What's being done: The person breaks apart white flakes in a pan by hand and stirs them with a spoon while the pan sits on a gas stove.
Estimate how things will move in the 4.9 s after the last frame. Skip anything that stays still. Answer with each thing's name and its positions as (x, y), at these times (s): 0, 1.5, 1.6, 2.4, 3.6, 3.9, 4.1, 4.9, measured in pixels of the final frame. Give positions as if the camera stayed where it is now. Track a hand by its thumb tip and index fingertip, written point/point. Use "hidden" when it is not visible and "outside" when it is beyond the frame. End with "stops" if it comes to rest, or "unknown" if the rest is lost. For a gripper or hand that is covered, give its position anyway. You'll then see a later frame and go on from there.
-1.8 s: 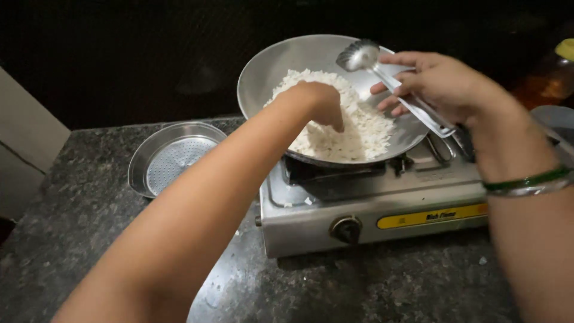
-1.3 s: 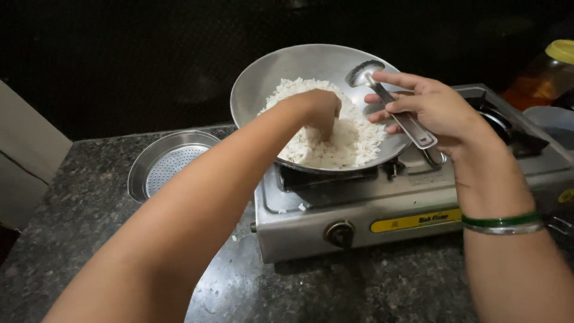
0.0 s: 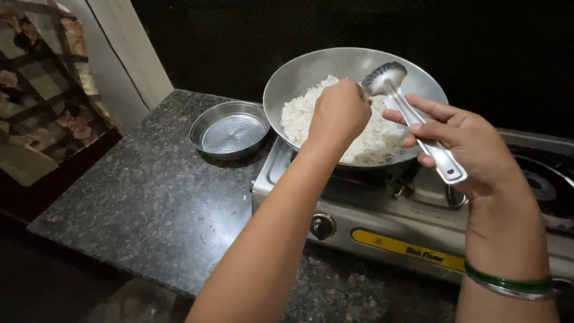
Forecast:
steel spoon: (415, 121) (372, 104) (365, 102) (375, 93) (382, 91) (376, 89) stops
left hand: (364, 100)/(361, 101) (344, 105)/(345, 115) (341, 103)/(343, 113) (350, 101)/(354, 113) (355, 96)/(358, 110) (355, 96)/(357, 104) (355, 96)/(355, 104) (354, 93)/(348, 103)
right hand: (418, 123)/(412, 98) (347, 116)/(355, 106) (342, 115)/(350, 106) (351, 107)/(358, 99) (358, 105)/(367, 99) (349, 104)/(355, 92) stops

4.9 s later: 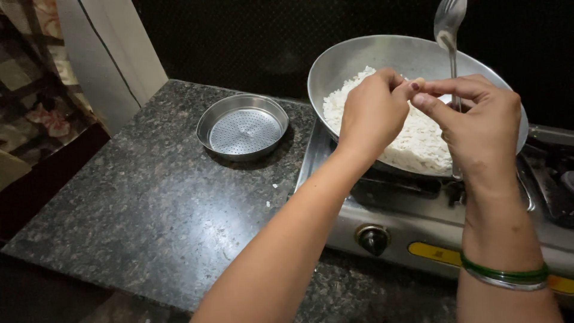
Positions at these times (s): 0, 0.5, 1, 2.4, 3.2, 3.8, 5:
steel spoon: (454, 75) (461, 74) (447, 92) (475, 63) (439, 99) (433, 138) (439, 64)
heap of white flakes: (407, 132) (407, 132) (407, 132) (407, 132) (412, 131) (407, 118) (407, 123)
left hand: (416, 81)/(403, 93) (423, 75)/(405, 94) (404, 90)/(404, 68) (380, 93)/(387, 71) (367, 95)/(382, 77) (375, 94)/(374, 71) (360, 91)/(357, 71)
right hand: (415, 96)/(424, 82) (418, 86)/(428, 84) (437, 95)/(431, 70) (479, 80)/(457, 66) (433, 101)/(435, 112) (444, 137)/(433, 135) (447, 69)/(431, 64)

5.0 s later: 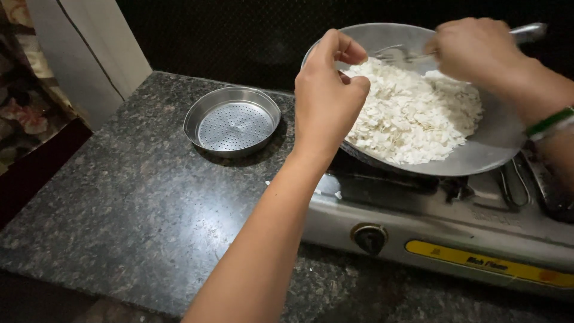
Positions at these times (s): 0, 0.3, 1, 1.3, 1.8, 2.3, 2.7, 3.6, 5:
steel spoon: (439, 49) (415, 52) (457, 51) (440, 78) (483, 64) (435, 113) (442, 75) (444, 68) (430, 109)
heap of white flakes: (405, 113) (410, 117) (415, 118) (416, 124) (418, 125) (408, 127) (411, 123) (421, 122) (426, 117)
left hand: (358, 79)/(355, 57) (349, 77)/(343, 60) (358, 73)/(351, 58) (356, 72)/(351, 59) (364, 68)/(361, 59) (360, 70)/(357, 63) (360, 70)/(357, 63) (372, 74)/(370, 67) (375, 81)/(374, 73)
right hand: (448, 55)/(431, 49) (397, 73)/(373, 76) (451, 65)/(444, 54) (449, 83)/(430, 77) (481, 74)/(472, 68) (422, 121)/(422, 116) (452, 77)/(449, 78) (473, 57)/(465, 36) (439, 106)/(444, 97)

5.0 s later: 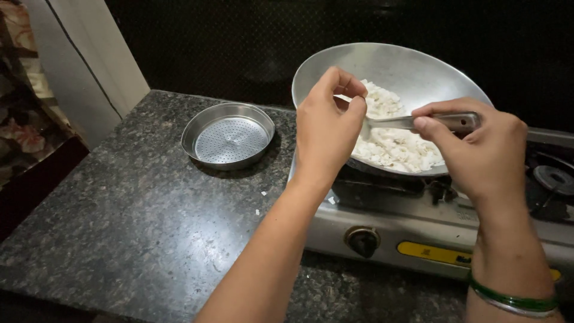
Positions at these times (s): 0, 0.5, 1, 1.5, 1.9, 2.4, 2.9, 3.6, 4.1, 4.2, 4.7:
steel spoon: (411, 122) (449, 107) (420, 125) (463, 101) (424, 90) (468, 98) (458, 110) (448, 109) (467, 112) (487, 100) (457, 117)
heap of white flakes: (389, 131) (394, 125) (390, 132) (395, 127) (390, 128) (400, 138) (400, 132) (388, 133) (397, 134) (397, 131) (385, 137)
right hand: (419, 119)/(422, 111) (465, 109)/(466, 106) (435, 115)/(439, 110) (475, 101)/(477, 93) (434, 89)/(430, 78) (498, 78)/(491, 83) (487, 95)/(484, 96) (475, 96)/(472, 96) (490, 104)/(490, 104) (510, 99)/(507, 97) (481, 106)/(477, 104)

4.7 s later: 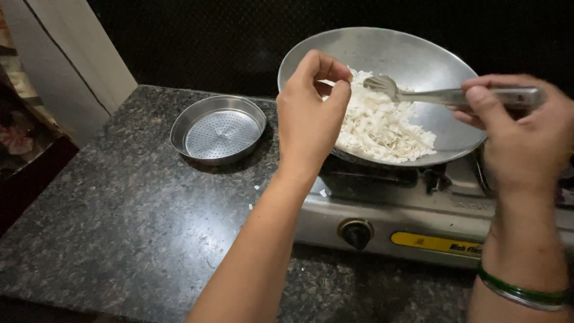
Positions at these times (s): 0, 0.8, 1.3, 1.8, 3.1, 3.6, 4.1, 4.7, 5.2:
steel spoon: (450, 97) (477, 99) (428, 111) (481, 91) (430, 91) (461, 86) (422, 83) (472, 68) (392, 84)
heap of white flakes: (377, 121) (388, 116) (375, 118) (384, 114) (372, 116) (381, 114) stops
left hand: (343, 82)/(340, 75) (342, 82)/(341, 76) (338, 79)/(337, 73) (334, 67)/(338, 57) (325, 44)/(326, 47) (324, 49)/(328, 52) (321, 47)/(327, 51) (319, 45)/(325, 49) (317, 44)/(322, 44)
right hand: (475, 84)/(470, 82) (496, 89)/(495, 87) (455, 91)/(452, 91) (501, 83)/(499, 80) (455, 82)/(454, 77) (483, 81)/(483, 77) (444, 69)/(441, 66) (491, 67)/(495, 55) (407, 83)/(403, 76)

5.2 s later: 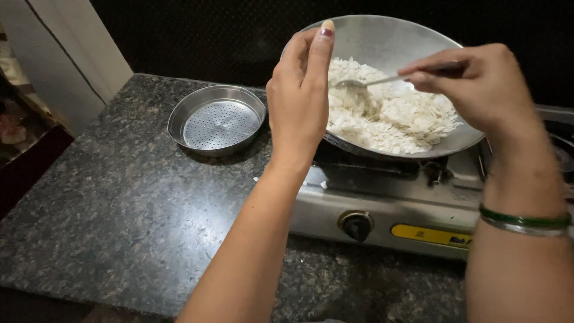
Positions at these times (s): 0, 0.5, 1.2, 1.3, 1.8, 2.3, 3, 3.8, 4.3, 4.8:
steel spoon: (398, 77) (450, 97) (445, 88) (444, 81) (466, 75) (434, 81) (459, 66) (461, 86) (441, 86) (452, 86)
left hand: (325, 32)/(329, 33) (327, 36)/(331, 41) (329, 36)/(331, 38) (332, 39)/(334, 36) (329, 46)/(332, 40) (324, 46)/(331, 37) (325, 50)/(328, 42) (321, 51)/(324, 46) stops
right hand: (414, 76)/(410, 69) (489, 71)/(487, 75) (473, 69)/(471, 72) (477, 62)/(473, 65) (494, 64)/(493, 63) (463, 65)/(461, 65) (483, 52)/(485, 49) (495, 69)/(485, 73) (480, 68)/(472, 69) (486, 70)/(481, 66)

